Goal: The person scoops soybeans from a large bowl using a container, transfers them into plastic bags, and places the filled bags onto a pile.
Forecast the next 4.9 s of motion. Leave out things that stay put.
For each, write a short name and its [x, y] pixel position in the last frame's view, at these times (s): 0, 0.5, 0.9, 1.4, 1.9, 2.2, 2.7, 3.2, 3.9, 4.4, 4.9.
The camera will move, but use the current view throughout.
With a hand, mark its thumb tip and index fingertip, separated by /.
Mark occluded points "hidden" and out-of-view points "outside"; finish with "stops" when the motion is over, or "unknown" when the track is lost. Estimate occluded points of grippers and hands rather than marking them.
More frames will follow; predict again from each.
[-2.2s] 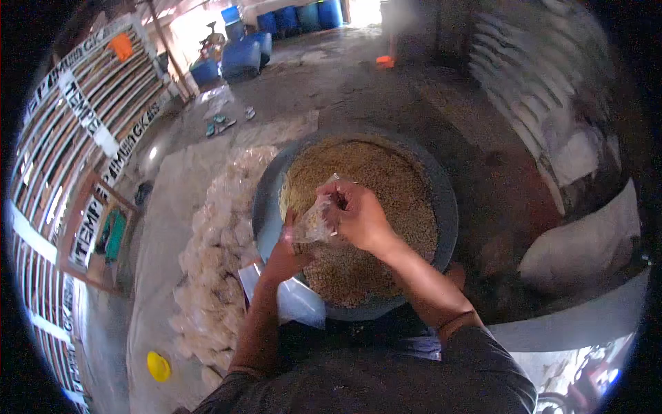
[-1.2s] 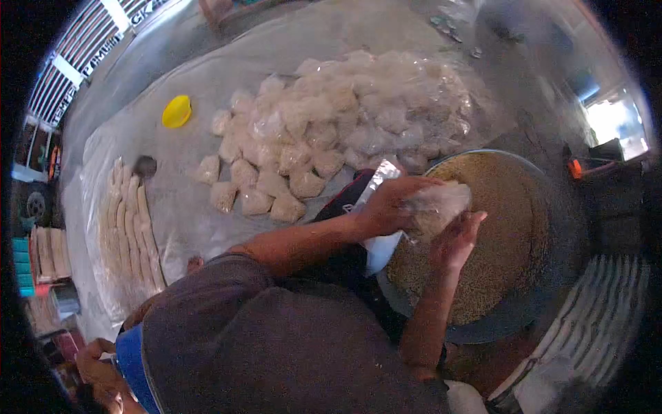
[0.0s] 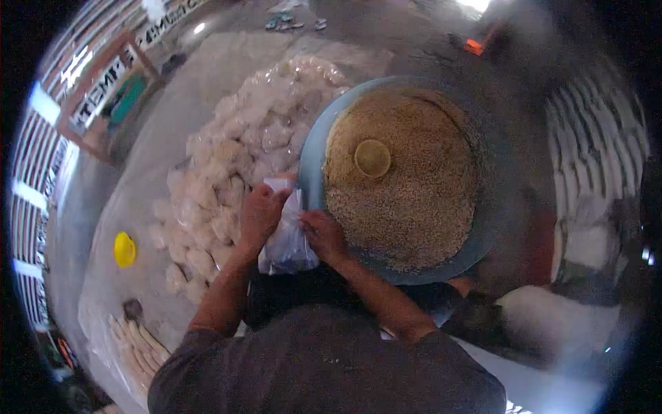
small yellow scoop bowl: [372, 158] [372, 158] [372, 158] [367, 151] [356, 173] [385, 181] [410, 198] [395, 186] [405, 249] [415, 233] [422, 237]
clear plastic soybean bag: [287, 226] [320, 217] [378, 255] [361, 255] [364, 256] [361, 241] [332, 241] [319, 209] [372, 229] [395, 231] [393, 241]
left hand: [283, 190]/[273, 194] [335, 204]/[329, 189] [382, 252]/[384, 255] [350, 237]/[349, 232] [351, 229]/[345, 234] [350, 222]/[349, 218] [337, 227]/[336, 225] [332, 225]/[326, 226] [401, 214]/[404, 216] [384, 211]/[386, 206] [389, 225]/[389, 216]
right hand: [299, 228]/[302, 215] [383, 236]/[377, 223] [400, 248]/[399, 237] [371, 155]/[378, 153] [370, 161]/[372, 162] [399, 177]/[394, 178] [423, 208]/[437, 204] [422, 198]/[431, 194] [425, 232]/[414, 230] [399, 199]/[403, 196] [411, 207]/[415, 204]

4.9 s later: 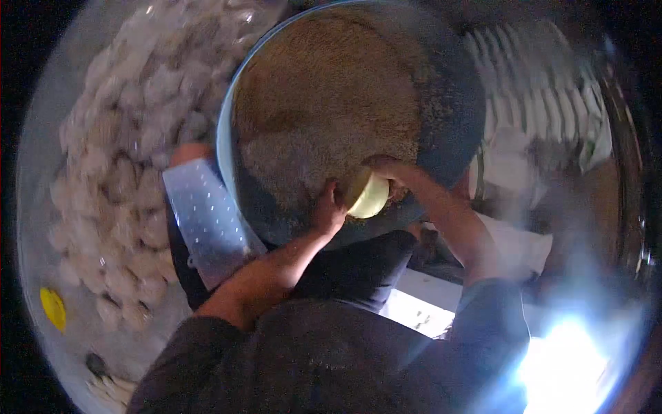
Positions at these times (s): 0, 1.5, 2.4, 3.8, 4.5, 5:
small yellow scoop bowl: [366, 193] [295, 110] [295, 110] [280, 108] [371, 108] [331, 157]
clear plastic soybean bag: [336, 202] [171, 275] hidden hidden hidden hidden
clear plastic soybean bag: hidden hidden [363, 140] [326, 216] [333, 225] [322, 187]
left hand: [341, 194]/[337, 182] [133, 282]/[120, 248] [364, 137]/[359, 114] [319, 209]/[311, 212] [323, 223]/[316, 226] [322, 192]/[313, 200]
right hand: [361, 169]/[361, 161] [301, 167]/[283, 153] [383, 163]/[373, 151] [313, 90]/[305, 91] [392, 107]/[380, 104] [371, 165]/[366, 161]

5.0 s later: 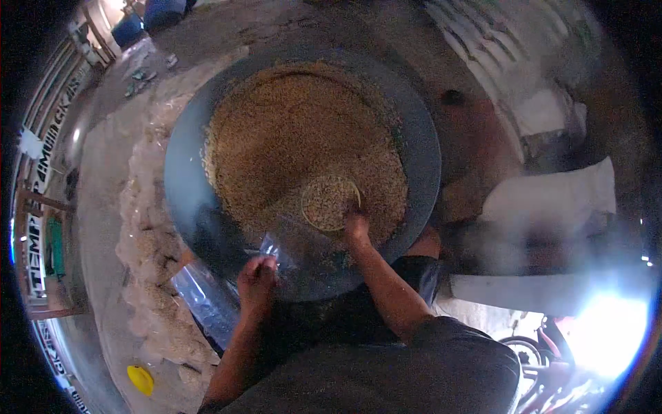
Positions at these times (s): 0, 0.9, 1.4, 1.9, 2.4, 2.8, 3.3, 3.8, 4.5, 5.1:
small yellow scoop bowl: [331, 203] [304, 202] [370, 233] [373, 218] [378, 219] [289, 163] stops
clear plastic soybean bag: [272, 254] [287, 255] [315, 225] [328, 225] [337, 231] [323, 228] [316, 162] [159, 319] hidden hidden
clear plastic soybean bag: hidden hidden hidden hidden hidden hidden hidden hidden [280, 209] [343, 222]
left hand: [270, 259]/[272, 266] [285, 236]/[277, 224] [328, 221]/[331, 213] [328, 224]/[327, 217] [333, 225]/[333, 221] [304, 222]/[303, 219] [308, 151]/[301, 144] [152, 328]/[144, 319] [252, 199]/[235, 177] [328, 203]/[318, 205]
right hand: [346, 201]/[348, 197] [350, 190]/[325, 189] [363, 205]/[354, 211] [337, 196]/[345, 186] [367, 197]/[365, 193] [341, 199]/[343, 189] [344, 147]/[321, 141] [284, 228]/[288, 220] [315, 198]/[307, 186] [345, 189]/[344, 189]

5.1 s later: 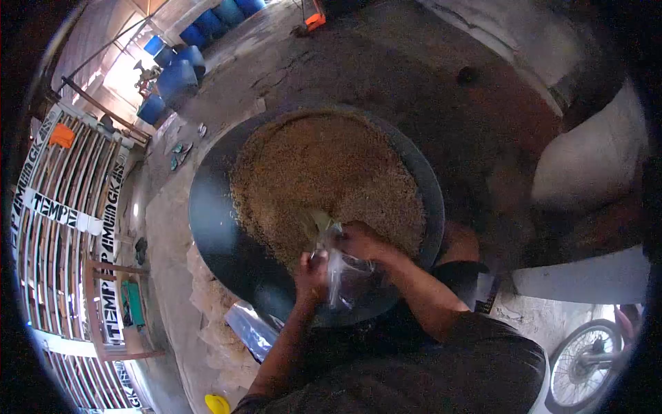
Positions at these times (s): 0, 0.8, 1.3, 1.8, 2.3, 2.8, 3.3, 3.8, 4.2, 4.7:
small yellow scoop bowl: [317, 223] [295, 227] [305, 218] [356, 218] [361, 260] [378, 255] [372, 248] [307, 213] stops
clear plastic soybean bag: [341, 269] [308, 293] [292, 297] [289, 297] [310, 269] [345, 268] [346, 269] [338, 268] [272, 216] [295, 229]
left hand: [325, 256]/[321, 257] [301, 298]/[302, 293] [288, 296]/[294, 301] [280, 292]/[282, 290] [318, 261]/[325, 248] [346, 256]/[349, 251] [346, 266]/[344, 260] [320, 268]/[325, 267] [273, 232]/[264, 218] [267, 231]/[267, 225]
right hand: [332, 243]/[337, 240] [290, 233]/[292, 218] [297, 216]/[301, 202] [363, 218]/[370, 217] [356, 242]/[344, 248] [347, 241]/[360, 237] [332, 244]/[346, 231] [341, 234]/[345, 230] [284, 200]/[282, 185] [314, 208]/[306, 200]

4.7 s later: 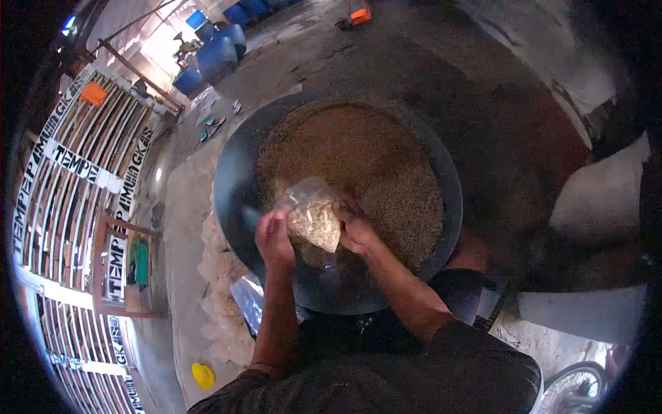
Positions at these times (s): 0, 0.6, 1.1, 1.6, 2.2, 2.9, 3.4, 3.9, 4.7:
small yellow scoop bowl: [329, 204] [329, 204] [329, 204] [329, 204] [329, 204] [329, 204] [329, 204] [329, 204] [337, 190]
clear plastic soybean bag: [313, 217] [295, 244] [287, 299] [298, 257] [215, 335] hidden hidden hidden hidden
clear plastic soybean bag: hidden hidden hidden hidden hidden [310, 230] [340, 226] [329, 253] [292, 275]
left hand: [284, 215]/[285, 210] [266, 239]/[264, 224] [281, 281]/[285, 276] [289, 288]/[281, 272] [210, 341]/[206, 340] [250, 258]/[247, 248] [328, 228]/[328, 220] [312, 259]/[316, 261] [281, 273]/[290, 281]
right hand: [335, 200]/[329, 191] [341, 216]/[343, 202] [309, 231]/[301, 220] [312, 244]/[300, 248] [329, 263]/[338, 249] [314, 227]/[315, 214] [356, 215]/[355, 213] [332, 228]/[339, 228] [318, 194]/[322, 179]

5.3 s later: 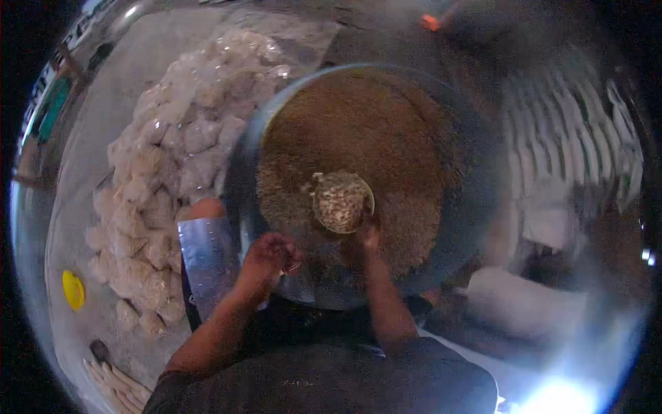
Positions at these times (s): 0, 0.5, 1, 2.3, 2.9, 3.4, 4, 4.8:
small yellow scoop bowl: [342, 202] [374, 247] [395, 285] [316, 150] stops
clear plastic soybean bag: [292, 267] [333, 237] [352, 271] [381, 265] [353, 272] [101, 290] hidden hidden
clear plastic soybean bag: hidden hidden hidden hidden hidden hidden [319, 217] [339, 192]
left hand: [289, 251]/[289, 246] [362, 253]/[362, 237] [391, 276]/[387, 272] [337, 243]/[335, 229] [358, 278]/[358, 242] [105, 308]/[103, 308] [124, 248]/[122, 244] [374, 201]/[367, 192]
right hand: [352, 210]/[364, 204] [421, 259]/[391, 251] [400, 263]/[391, 263] [422, 258]/[420, 248] [394, 257]/[339, 238] [290, 254]/[301, 241] [318, 235]/[326, 226] [380, 196]/[367, 190]

